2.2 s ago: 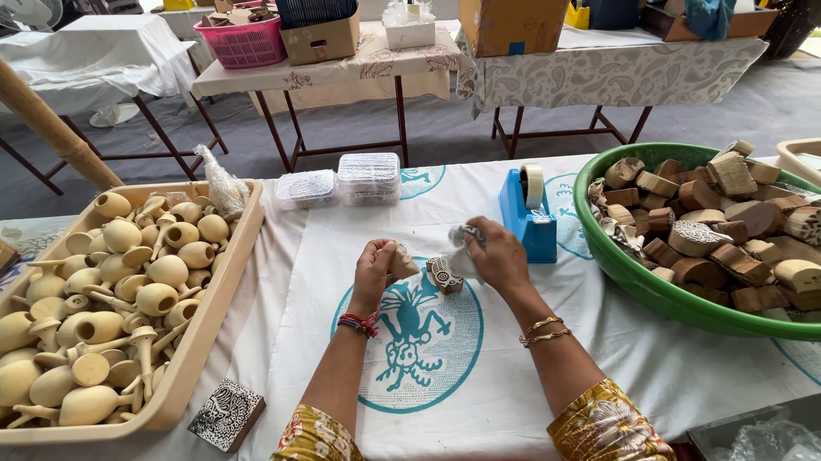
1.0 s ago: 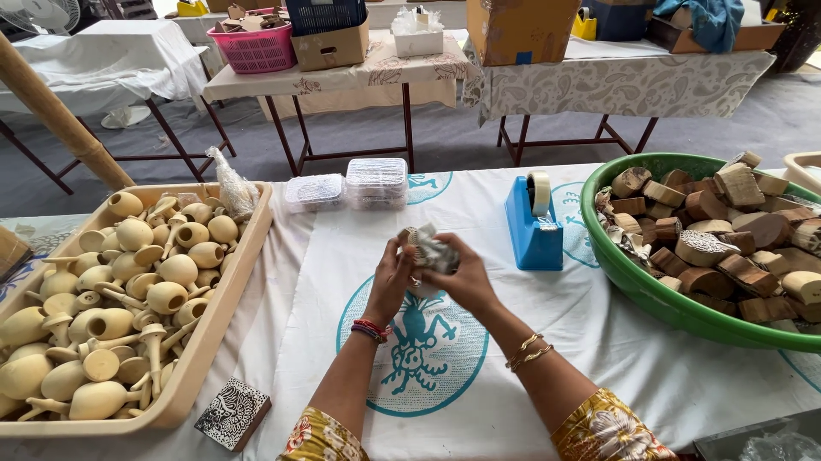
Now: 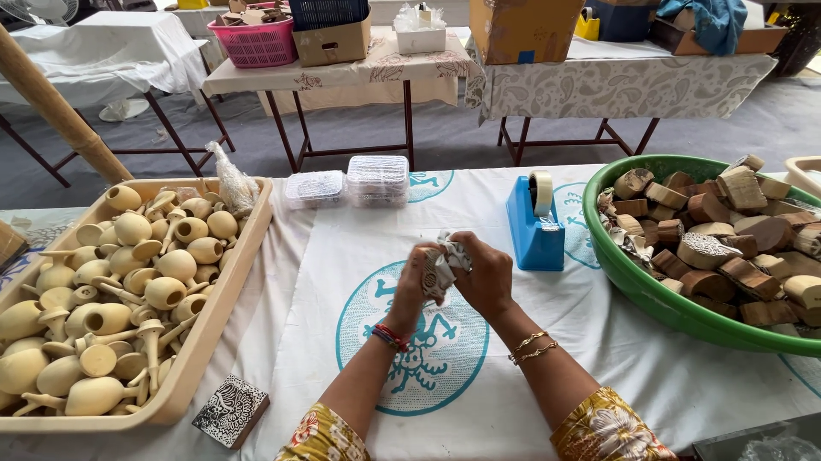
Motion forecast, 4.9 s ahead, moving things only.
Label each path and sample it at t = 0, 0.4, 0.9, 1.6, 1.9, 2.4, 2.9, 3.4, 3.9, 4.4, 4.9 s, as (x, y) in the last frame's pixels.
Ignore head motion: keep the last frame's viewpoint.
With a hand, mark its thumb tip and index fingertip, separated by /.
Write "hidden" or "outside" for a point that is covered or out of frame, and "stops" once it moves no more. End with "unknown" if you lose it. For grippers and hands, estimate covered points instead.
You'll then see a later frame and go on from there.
crumpled white-grey cloth: (449, 257) (434, 261) (410, 253) (412, 262) (435, 256) (436, 261) (441, 260) (432, 260) (429, 258) (422, 265) (411, 275)
oval carved wooden printing block: (430, 270) (421, 266) (396, 257) (402, 254) (414, 265) (418, 270) (426, 273) (423, 274) (423, 275) (415, 266) (409, 257)
left hand: (422, 252)/(445, 252) (405, 249)/(432, 244) (382, 239)/(399, 234) (382, 240)/(405, 238) (399, 243)/(420, 244) (407, 244)/(429, 243) (412, 247)/(440, 249) (403, 252)/(436, 253) (404, 250)/(437, 255) (398, 250)/(431, 258) (378, 243)/(411, 241)
right hand: (445, 255)/(454, 239) (420, 272)/(430, 257) (411, 283)/(403, 258) (411, 281)/(410, 266) (428, 263)/(432, 250) (426, 268)/(431, 253) (436, 260)/(438, 247) (432, 263)/(430, 253) (428, 264)/(429, 256) (424, 271)/(424, 260) (410, 284)/(410, 273)

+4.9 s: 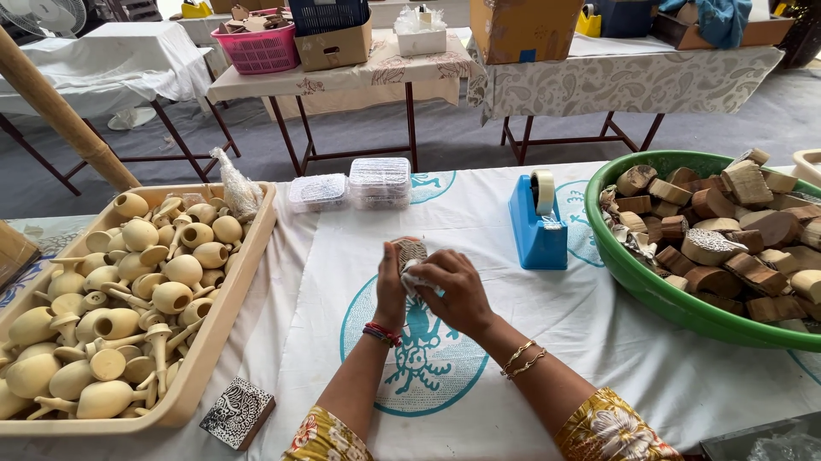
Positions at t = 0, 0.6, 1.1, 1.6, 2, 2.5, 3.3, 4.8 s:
crumpled white-grey cloth: (413, 275) (412, 281) (406, 284) (440, 254) (413, 276) (413, 274) (418, 280) (436, 267)
oval carved wooden printing block: (410, 257) (403, 258) (403, 257) (428, 273) (403, 255) (412, 259) (401, 256) (404, 257)
left hand: (379, 244)/(413, 241) (373, 244)/(404, 239) (382, 243)/(410, 243) (412, 249)/(438, 251) (375, 243)/(406, 237) (393, 243)/(420, 242) (385, 241)/(406, 236) (419, 251)/(406, 245)
right hand: (412, 284)/(411, 273) (409, 291)/(407, 277) (409, 294)/(401, 282) (438, 255)/(433, 243) (415, 284)/(410, 270) (414, 287)/(410, 271) (417, 287)/(413, 273) (428, 264)/(427, 259)

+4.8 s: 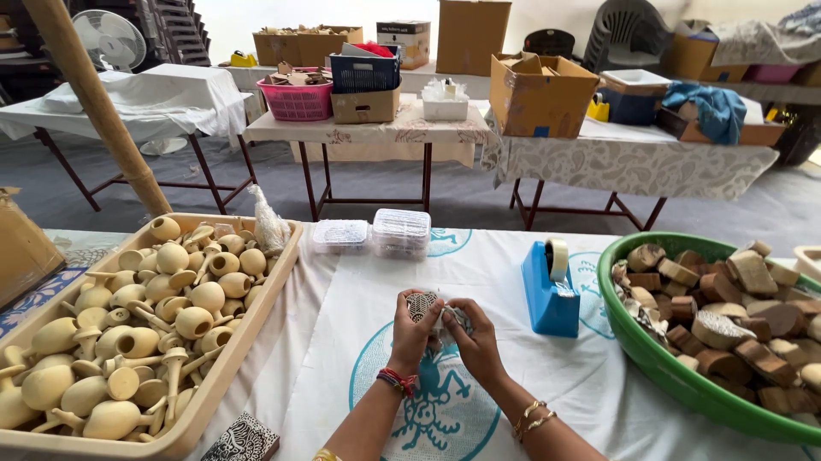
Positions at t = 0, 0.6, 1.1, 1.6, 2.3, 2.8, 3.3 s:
crumpled white-grey cloth: (453, 319) (455, 323) (457, 326) (445, 322) (444, 319) (462, 311) (469, 306)
oval carved wooden printing block: (422, 306) (426, 313) (428, 316) (428, 310) (424, 306) (446, 315) (413, 295)
left hand: (438, 302)/(425, 294) (413, 293)/(423, 294) (414, 294)/(424, 294) (415, 293)/(425, 292) (408, 288)/(417, 286) (440, 295)/(449, 297) (416, 288)/(408, 275)
right hand: (446, 315)/(445, 311) (443, 326)/(442, 311) (443, 328)/(441, 315) (445, 325)/(443, 312) (442, 315)/(442, 309) (468, 301)/(458, 297) (452, 304)/(451, 308)

